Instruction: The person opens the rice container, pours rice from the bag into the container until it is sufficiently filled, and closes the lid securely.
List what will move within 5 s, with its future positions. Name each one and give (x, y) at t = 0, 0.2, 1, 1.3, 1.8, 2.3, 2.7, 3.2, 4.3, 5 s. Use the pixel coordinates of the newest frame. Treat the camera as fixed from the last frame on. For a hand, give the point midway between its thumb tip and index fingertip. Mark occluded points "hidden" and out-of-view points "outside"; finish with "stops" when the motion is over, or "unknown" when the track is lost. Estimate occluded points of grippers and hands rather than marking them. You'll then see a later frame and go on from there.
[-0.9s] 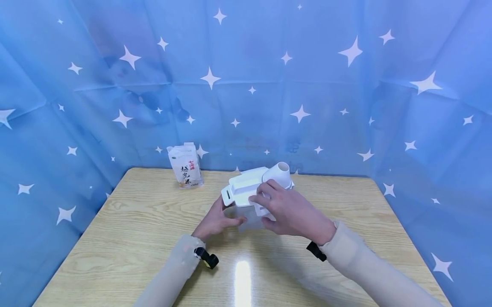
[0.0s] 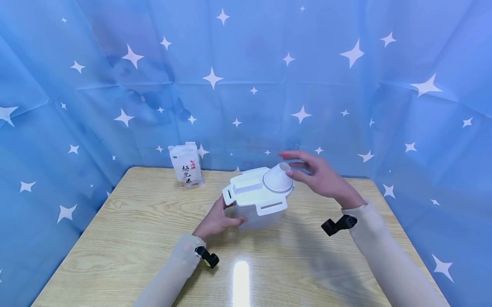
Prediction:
right hand: (289, 164) (295, 159) (299, 170) (297, 180) (296, 181) (294, 181) (296, 179) (296, 177) (289, 173) (272, 176)

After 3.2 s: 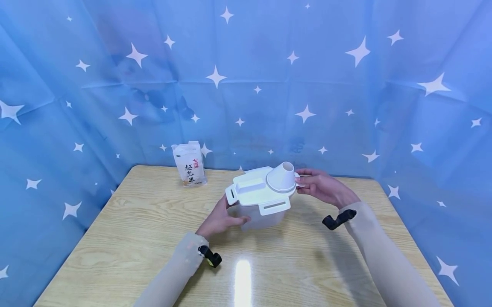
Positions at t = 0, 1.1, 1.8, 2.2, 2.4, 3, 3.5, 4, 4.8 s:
white container lid with spout: (263, 188) (261, 188) (261, 188) (261, 188) (260, 190) (260, 188) (260, 188) (265, 177) (306, 164)
right hand: (299, 177) (292, 173) (275, 176) (259, 181) (256, 187) (256, 186) (256, 185) (263, 172) (303, 153)

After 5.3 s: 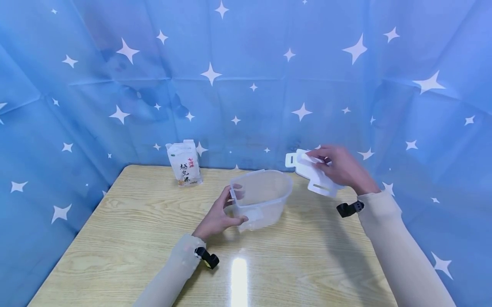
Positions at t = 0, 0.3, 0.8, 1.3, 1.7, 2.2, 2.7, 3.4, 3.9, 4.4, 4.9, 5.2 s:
white container lid with spout: (320, 171) (323, 178) (327, 192) (326, 200) (326, 204) (326, 204) (326, 206) (333, 208) stops
left hand: (250, 203) (250, 203) (250, 203) (250, 203) (250, 203) (250, 203) (250, 203) (250, 202) (243, 200) (220, 184) (187, 169) (174, 164)
right hand: (319, 161) (322, 169) (323, 183) (321, 192) (320, 196) (319, 197) (319, 196) (316, 189) (315, 182) (313, 179) (300, 183) (295, 186)

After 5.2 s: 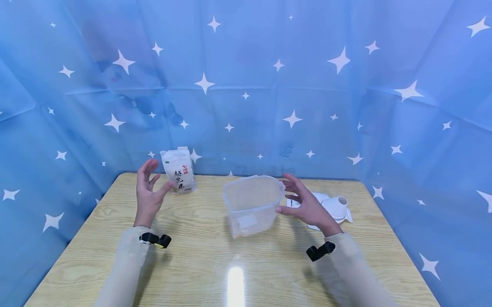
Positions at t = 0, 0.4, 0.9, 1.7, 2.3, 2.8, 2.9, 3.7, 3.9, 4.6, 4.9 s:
white rice bag: (178, 170) (178, 170) (178, 170) (178, 170) (178, 170) (180, 170) (181, 171) (186, 174) (188, 175) (189, 170) (189, 163)
left hand: (168, 170) (165, 170) (174, 168) (188, 173) (188, 174) (190, 174) (191, 174) (196, 175) (198, 176) (200, 173) (201, 168)
right hand: (286, 190) (280, 194) stops

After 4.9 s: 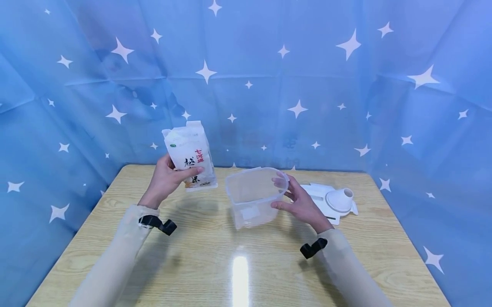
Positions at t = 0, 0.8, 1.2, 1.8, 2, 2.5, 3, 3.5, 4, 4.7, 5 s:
white rice bag: (191, 156) (208, 146) (225, 149) (255, 159) (268, 168) (284, 177) (298, 183) (305, 188) (311, 191) stops
left hand: (203, 161) (223, 153) (239, 157) (269, 167) (280, 172) (296, 180) (310, 186) (313, 194) (319, 198) stops
right hand: (281, 187) (293, 181) (301, 175) (302, 175) (301, 176) (302, 183) (314, 187) (320, 188) (322, 190) stops

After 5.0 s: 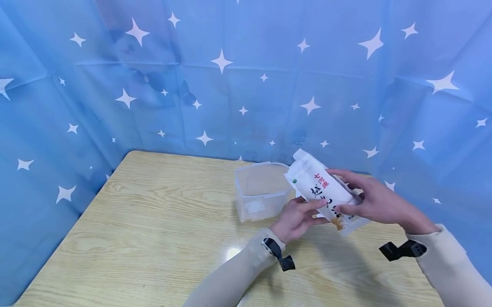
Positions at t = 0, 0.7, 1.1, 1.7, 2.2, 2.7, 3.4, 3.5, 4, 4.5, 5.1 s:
right hand: (338, 189) (338, 190) (334, 189) (333, 188) (332, 185) stops

